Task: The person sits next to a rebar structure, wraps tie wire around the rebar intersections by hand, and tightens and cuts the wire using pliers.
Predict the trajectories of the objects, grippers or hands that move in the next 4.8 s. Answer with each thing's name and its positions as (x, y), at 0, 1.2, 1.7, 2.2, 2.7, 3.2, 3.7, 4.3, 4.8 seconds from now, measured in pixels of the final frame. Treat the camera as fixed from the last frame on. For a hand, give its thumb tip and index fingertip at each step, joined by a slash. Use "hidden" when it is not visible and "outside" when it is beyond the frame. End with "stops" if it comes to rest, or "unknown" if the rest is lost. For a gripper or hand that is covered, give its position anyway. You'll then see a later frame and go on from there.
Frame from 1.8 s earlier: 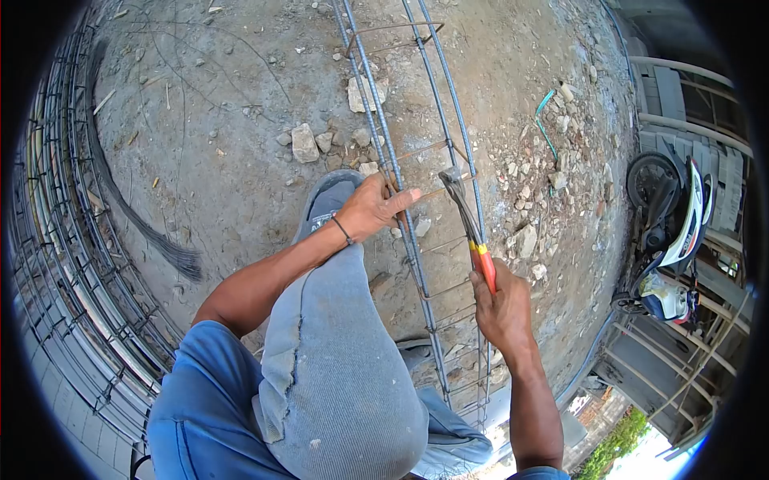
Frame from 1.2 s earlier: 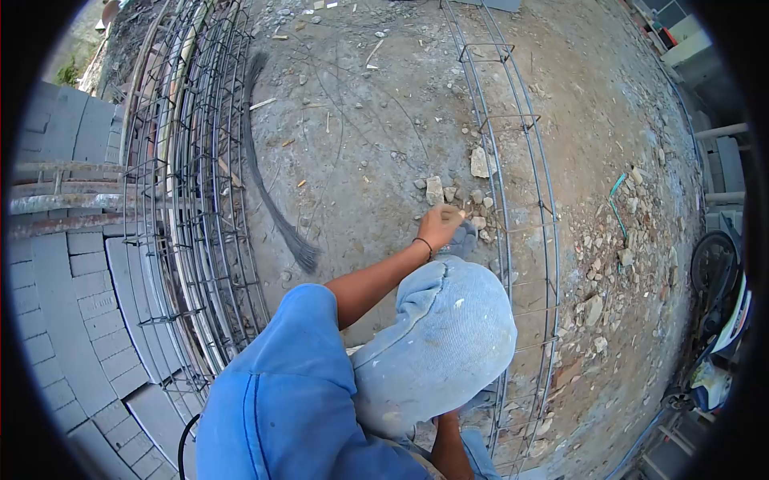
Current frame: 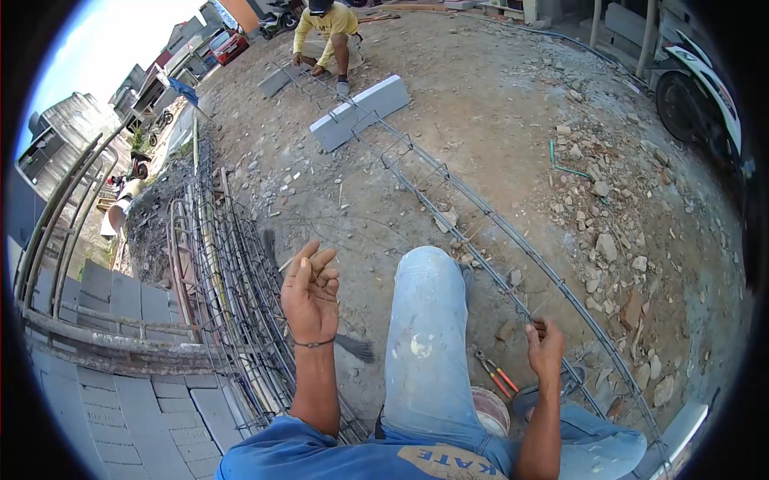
pink and white plastic bucket: (489, 410) (489, 410) (489, 410) (489, 410) (489, 410) (478, 405) (414, 371) (424, 371) (461, 412)
thin dark tie wire strand: (367, 221) (634, 394) (613, 435) (474, 339) hidden hidden hidden hidden hidden
left hand: (299, 260)/(312, 242) (592, 401)/(603, 394) (550, 439)/(563, 432) (276, 276)/(274, 257) (351, 357)/(365, 365) (360, 335)/(370, 344) (356, 319)/(362, 330) (372, 351)/(371, 364) (426, 379)/(413, 392)
right hand: (527, 330)/(533, 321) (672, 381)/(677, 368) unknown

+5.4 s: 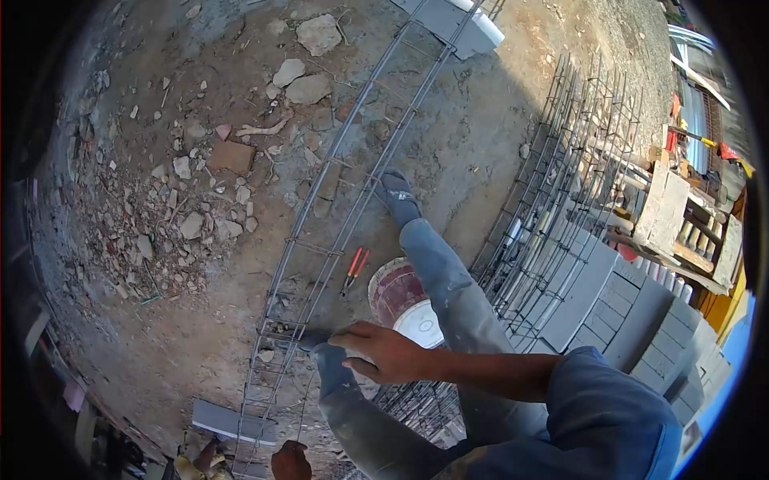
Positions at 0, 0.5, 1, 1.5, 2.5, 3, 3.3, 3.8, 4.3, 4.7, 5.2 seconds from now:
pink and white plastic bucket: (406, 304) (402, 300) (417, 302) (477, 276) (493, 131) stops
thin dark tie wire strand: (303, 402) hidden hidden hidden hidden hidden hidden (629, 58) hidden outside outside
left hand: (297, 447)/(302, 445) (385, 340)/(383, 335) (410, 335)/(408, 329) (456, 312)/(458, 313) (471, 119)/(476, 119) (482, 107)/(483, 105) (536, 96)/(532, 89) (643, 83)/(626, 61) (706, 80)/(697, 59) outside (388, 274)/(384, 273)
right hand: (351, 362)/(338, 334) (460, 277)/(467, 286) (467, 291)/(473, 287) (524, 279)/(528, 262) (550, 116)/(547, 117) (506, 64)/(498, 68) outside (619, 58)/(629, 55) unknown

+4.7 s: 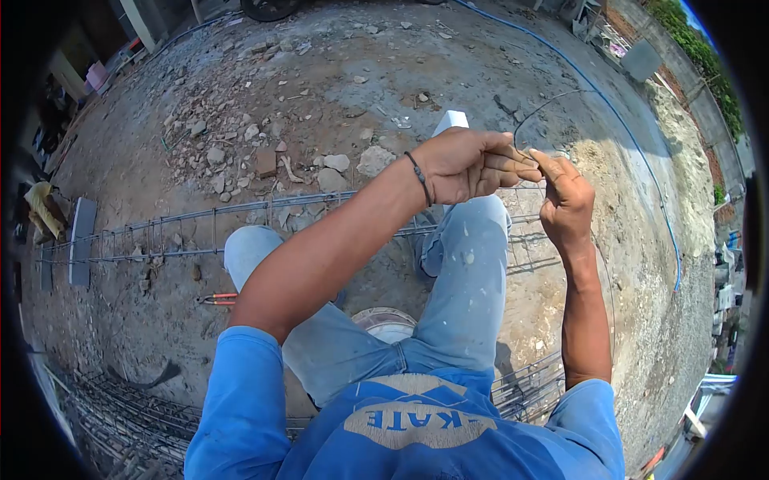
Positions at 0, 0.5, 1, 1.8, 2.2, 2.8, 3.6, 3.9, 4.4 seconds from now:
red and yellow handled pliers: (219, 300) (219, 300) (213, 303) (190, 290) (359, 215) (476, 226) (499, 198) (488, 248) (487, 252)
thin dark tie wire strand: (536, 109) (543, 148) (542, 151) (552, 141) (273, 261) (460, 316) (359, 74) (406, 70) (414, 97)
left hand: (508, 137)/(525, 160) (213, 299)/(214, 298) (232, 291)/(221, 310) (193, 292)/(204, 287) (318, 265)/(332, 230) (448, 268)/(448, 287) (350, 111)/(361, 118) (387, 94)/(397, 97) (393, 121)/(402, 127)
right hand: (553, 185)/(535, 155) (523, 184)/(518, 176) (525, 189)/(519, 181) (509, 179)/(509, 173) (354, 286)/(352, 284) (462, 234)/(444, 225) (517, 199)/(519, 199) (488, 254)/(502, 254) (490, 251)/(500, 237)

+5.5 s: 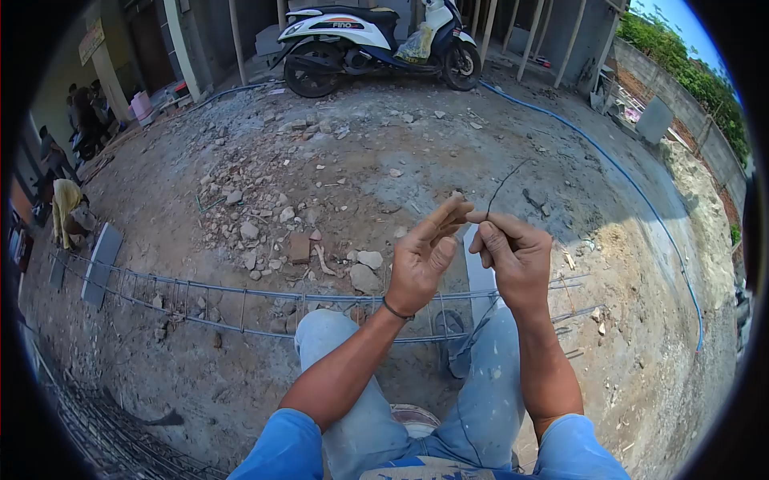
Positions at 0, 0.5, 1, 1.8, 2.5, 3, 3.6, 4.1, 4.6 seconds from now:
thin dark tie wire strand: (495, 198) (384, 224) (373, 232) (590, 323) (562, 310) (551, 291) (558, 278) (561, 259) (551, 299)
left hand: (452, 239)/(449, 196) (372, 208)/(365, 184) (340, 203)/(337, 189) (495, 259)/(500, 253) (485, 271)/(486, 267) (493, 283)/(492, 285) (509, 282)/(508, 282) (511, 284)/(510, 280) (504, 274)/(502, 277)
right hand: (490, 226)/(478, 216) (427, 246)/(421, 242) (427, 260)/(429, 260) (498, 288)/(499, 271) (511, 303)/(511, 303) (513, 281)/(515, 280) (517, 281)/(517, 280) (516, 275)/(518, 272) (515, 293)/(516, 292)

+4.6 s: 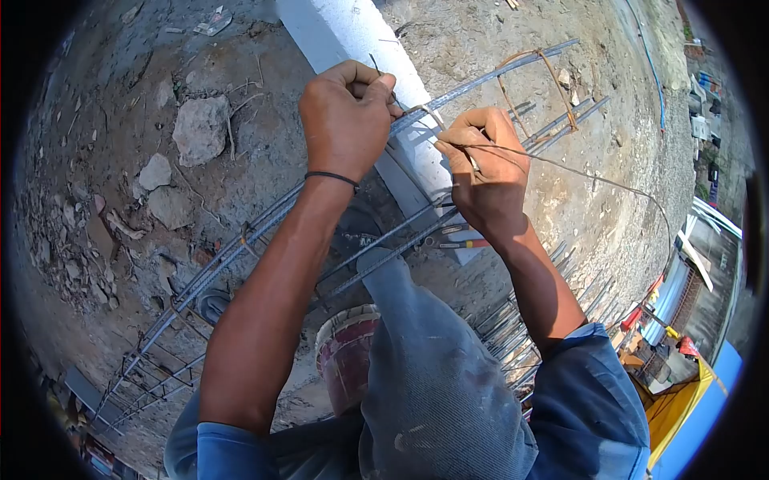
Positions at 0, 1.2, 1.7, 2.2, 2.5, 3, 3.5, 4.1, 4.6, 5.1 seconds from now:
thin dark tie wire strand: (565, 168) (580, 57) (591, 32) (439, 19) (434, 16) (419, 23) (393, 24) (400, 34) (451, 24) (668, 97)
left hand: (394, 82)/(391, 91) (427, 108)/(418, 105) (419, 100)/(412, 104) (419, 103)/(412, 106) (422, 103)/(414, 106) (417, 103)/(413, 105) (409, 91)/(403, 92) (407, 77)/(408, 81) (422, 75)/(435, 71) unknown
right hand: (450, 144)/(451, 142) (456, 98)/(452, 91) (452, 132)/(441, 124) (439, 140)/(459, 135) (429, 115)/(434, 71) (435, 104)/(420, 74) (431, 87)/(422, 58) (431, 92)/(416, 60) (426, 109)/(416, 101) (429, 104)/(438, 98)

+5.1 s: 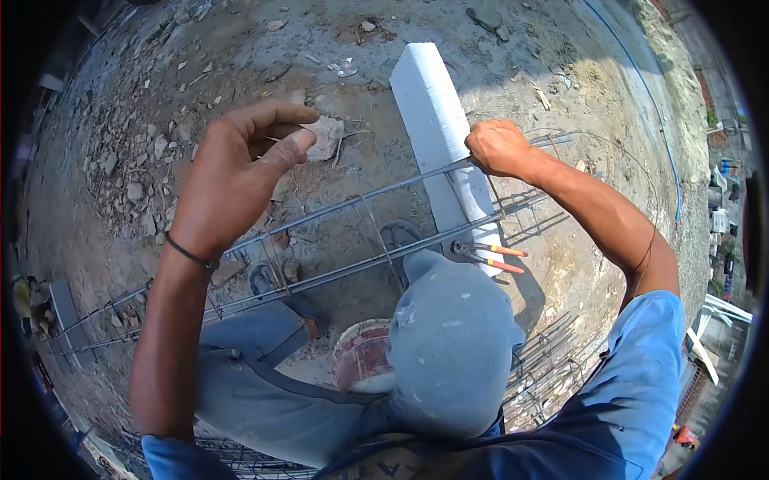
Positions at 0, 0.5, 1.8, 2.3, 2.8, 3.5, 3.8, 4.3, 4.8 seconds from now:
red and yellow handled pliers: (490, 256) hidden (532, 118) (528, 115) (512, 122) (499, 138) (513, 154) (515, 151) (510, 136)
thin dark tie wire strand: (607, 142) hidden hidden hidden hidden hidden (532, 347) (532, 347) hidden
left hand: (316, 139)/(314, 120) (190, 173)/(203, 160) (289, 130)/(283, 128) (276, 148)/(265, 135) (282, 155)/(269, 141) (288, 158)/(276, 145) (298, 160)/(285, 143) (277, 171)/(265, 159) (290, 157)/(283, 157)
right hand: (479, 150)/(484, 149) (473, 198)/(480, 194) (551, 130)/(556, 124) (537, 115)/(514, 93) (525, 117)/(493, 104) (509, 125)/(516, 119) (529, 147)/(540, 148) (525, 175)/(542, 163) (524, 142)/(515, 115)

